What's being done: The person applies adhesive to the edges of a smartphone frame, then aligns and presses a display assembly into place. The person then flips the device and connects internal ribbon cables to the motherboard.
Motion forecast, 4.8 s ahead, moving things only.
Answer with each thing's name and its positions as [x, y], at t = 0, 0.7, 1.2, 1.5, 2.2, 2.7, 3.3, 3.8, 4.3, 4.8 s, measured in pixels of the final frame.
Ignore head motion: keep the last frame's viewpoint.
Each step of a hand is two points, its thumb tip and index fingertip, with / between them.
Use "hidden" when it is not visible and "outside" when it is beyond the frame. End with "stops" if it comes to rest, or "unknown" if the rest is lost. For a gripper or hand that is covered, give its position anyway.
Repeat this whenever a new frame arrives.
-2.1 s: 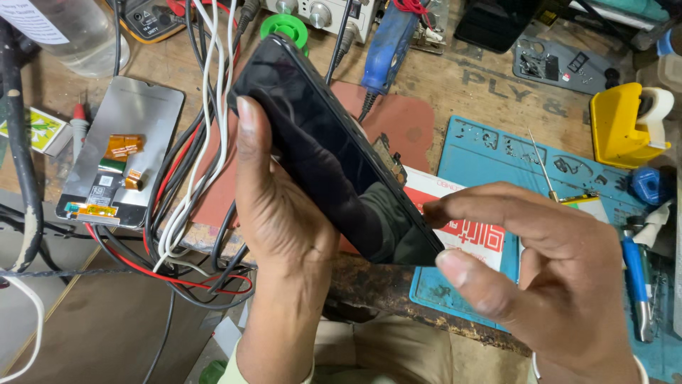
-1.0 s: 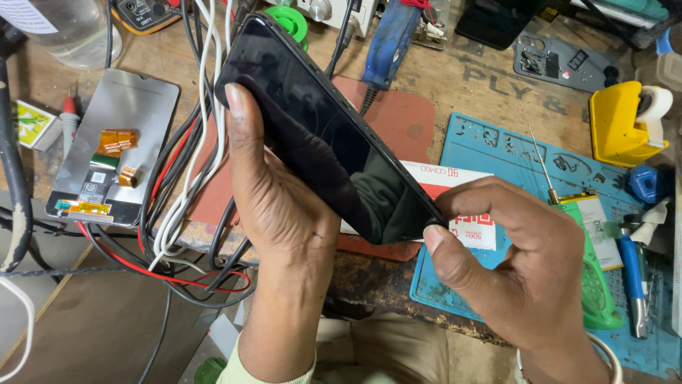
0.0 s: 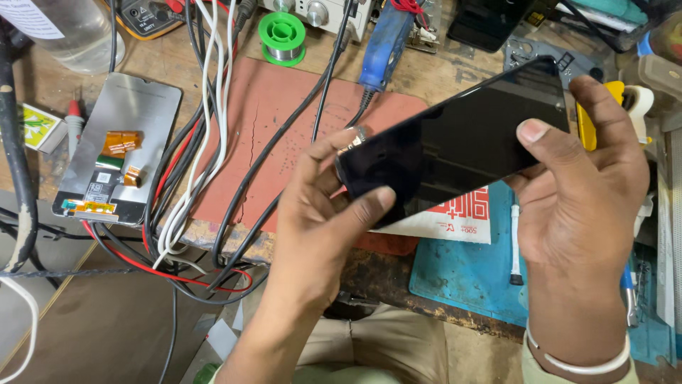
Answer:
black smartphone frame with display: [453, 141] [457, 201] [454, 208] [452, 209] [364, 151] [371, 156] [392, 150] [389, 155] [380, 157] [384, 127]
left hand: [382, 198]/[355, 137] [449, 227]/[435, 150] [440, 218]/[432, 171] [440, 221]/[429, 174] [344, 155]/[325, 113] [354, 162]/[339, 127] [343, 154]/[351, 114] [348, 165]/[345, 124] [336, 154]/[342, 150] [342, 115]/[350, 102]
right hand: [534, 138]/[569, 85] [486, 180]/[550, 97] [510, 187]/[525, 164] [513, 190]/[525, 173] [422, 214]/[446, 181] [434, 213]/[455, 192] [460, 183]/[456, 172] [459, 173]/[445, 163] [450, 183]/[437, 170] [415, 193]/[450, 133]

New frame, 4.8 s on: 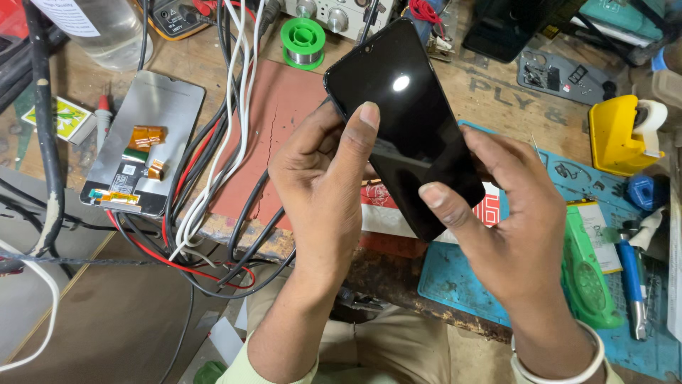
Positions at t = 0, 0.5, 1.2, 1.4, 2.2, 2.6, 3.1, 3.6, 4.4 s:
black smartphone frame with display: [405, 130] [417, 131] [379, 139] [345, 139] [347, 180] [344, 189] [323, 202] stops
phone motherboard: [388, 162] [388, 162] [388, 162] [388, 162] [388, 162] [388, 162] [380, 167] [442, 188] [396, 210]
left hand: [367, 117]/[374, 105] [374, 114]/[381, 101] [396, 150]/[364, 117] [322, 147]/[337, 124] [326, 203]/[333, 152] [332, 202]/[335, 166] [316, 219]/[306, 165] [322, 213]/[319, 176] [319, 218]/[316, 178]
right hand: [432, 194]/[468, 138] [446, 192]/[462, 125] [387, 249]/[436, 188] [507, 182]/[518, 126] [383, 200]/[401, 153] [422, 160]/[406, 162] [377, 189]/[403, 156] [451, 191]/[469, 179] [410, 230]/[435, 192]

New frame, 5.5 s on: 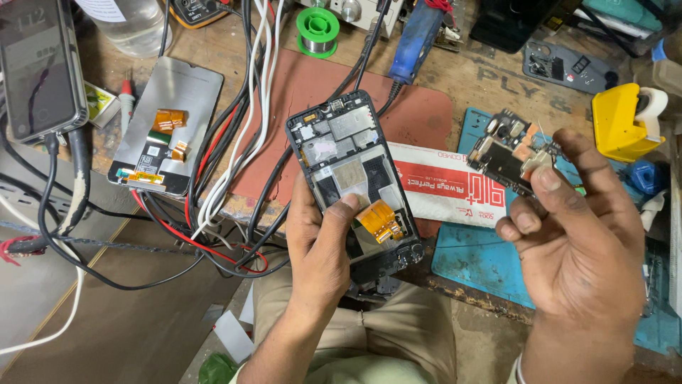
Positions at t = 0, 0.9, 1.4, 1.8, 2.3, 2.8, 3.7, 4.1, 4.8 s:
black smartphone frame with display: [355, 187] [423, 232] [427, 235] [416, 246] [408, 254] [408, 261] [424, 292] [427, 294] [428, 298]
phone motherboard: [517, 158] [430, 178] [434, 182] [419, 196] [410, 205] [413, 212] [428, 236] [445, 242] [434, 237]
left hand: [347, 199]/[339, 160] [412, 240]/[412, 199] [414, 230]/[423, 207] [385, 218]/[414, 214] [373, 220]/[406, 220] [372, 228]/[406, 230] [419, 253]/[419, 272] [422, 249]/[417, 276] [428, 253]/[420, 277]
right hand: [552, 179]/[564, 138] [472, 183]/[485, 160] [475, 186]/[484, 170] [458, 201]/[471, 185] [430, 236]/[459, 197] [428, 248]/[464, 182] [438, 249]/[421, 176] [464, 219]/[478, 145] [448, 241]/[436, 172]

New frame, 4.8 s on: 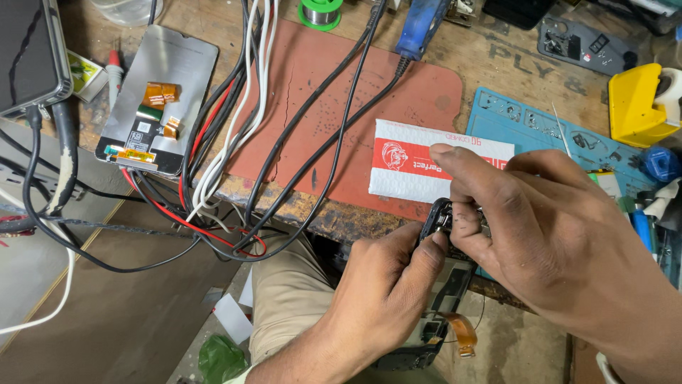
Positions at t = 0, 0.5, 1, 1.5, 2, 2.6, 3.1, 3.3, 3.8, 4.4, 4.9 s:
black smartphone frame with display: [435, 286] [437, 285] [424, 273] [421, 275] [420, 267] [423, 265] [422, 268] [420, 269] [421, 273] stops
phone motherboard: [444, 222] [458, 231] [443, 217] [440, 220] [438, 212] [443, 213] [440, 215] [437, 215] [438, 218] [441, 220] [444, 220]
left hand: [437, 239]/[426, 264] [431, 236]/[418, 264] [402, 226]/[421, 250] [398, 227]/[415, 256] [402, 218]/[418, 242] [404, 217]/[425, 231] [404, 222]/[423, 239] [403, 222]/[426, 233] [403, 224]/[421, 247] [406, 222]/[423, 245] [406, 223]/[428, 242]
right hand: [458, 226]/[451, 150] [484, 215]/[513, 142] [466, 270]/[521, 188] [461, 276]/[519, 208] [459, 263]/[511, 173] [460, 268]/[496, 172] [467, 259]/[469, 216] [462, 262]/[465, 217] [465, 265]/[466, 221] [467, 281]/[464, 230] [472, 282]/[468, 233]

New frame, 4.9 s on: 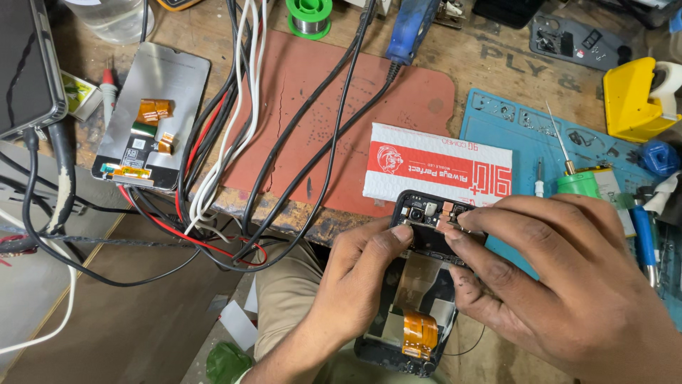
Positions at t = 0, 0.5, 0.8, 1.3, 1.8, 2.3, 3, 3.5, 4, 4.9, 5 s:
black smartphone frame with display: [418, 283] [418, 282] [419, 284] [420, 286] [420, 283] [427, 283] [411, 272] [369, 237] [366, 246] [388, 268] [387, 269]
phone motherboard: [436, 227] [436, 229] [436, 231] [435, 231] [435, 227] [441, 232] [415, 217] [361, 181] [355, 191] [387, 213] [384, 213]
left hand: [399, 231]/[422, 248] [400, 232]/[417, 254] [399, 237]/[422, 250] [400, 239]/[419, 256] [398, 231]/[415, 256] [398, 235]/[415, 261] [408, 237]/[419, 222] [355, 205]/[369, 196] [351, 213]/[364, 205] [383, 239]/[393, 224] [380, 238]/[390, 220]
right hand: [466, 289]/[459, 241] [462, 288]/[457, 248] [461, 301]/[456, 252] [462, 285]/[461, 248] [475, 276]/[464, 233] [487, 254]/[482, 212] [515, 240]/[484, 224] [441, 315]/[437, 267] [441, 322]/[436, 299] [446, 238]/[435, 204] [444, 239]/[430, 205]

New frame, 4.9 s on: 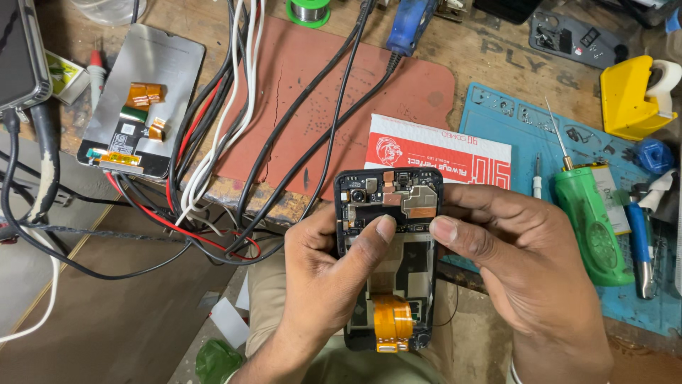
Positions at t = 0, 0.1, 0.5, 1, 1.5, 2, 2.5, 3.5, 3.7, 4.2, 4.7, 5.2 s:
black smartphone frame with display: [389, 259] [388, 260] [384, 256] [390, 269] [386, 262] [382, 255] [388, 259] [380, 234] [378, 241] [373, 248] [408, 170] [399, 149]
phone motherboard: [389, 202] [386, 202] [380, 201] [395, 215] [387, 208] [381, 201] [386, 206] [373, 180] [378, 182] [373, 186] [410, 107] [398, 91]
left hand: [385, 228]/[395, 213] [381, 227]/[392, 209] [377, 226]/[384, 207] [387, 241]/[399, 227] [384, 232]/[392, 215] [377, 224]/[387, 207] [382, 229]/[392, 212] [367, 201]/[380, 187] [368, 202]/[383, 191] [362, 208]/[375, 203] [404, 124]/[416, 125] [394, 105]/[404, 108]
right hand: [449, 229]/[437, 194] [447, 229]/[432, 195] [442, 243]/[429, 210] [456, 244]/[447, 219] [445, 255]/[441, 218] [440, 256]/[435, 232] [444, 264]/[437, 242] [435, 256]/[430, 231] [433, 259]/[424, 237] [443, 251]/[437, 233] [467, 170]/[462, 159] [449, 160]/[444, 139]

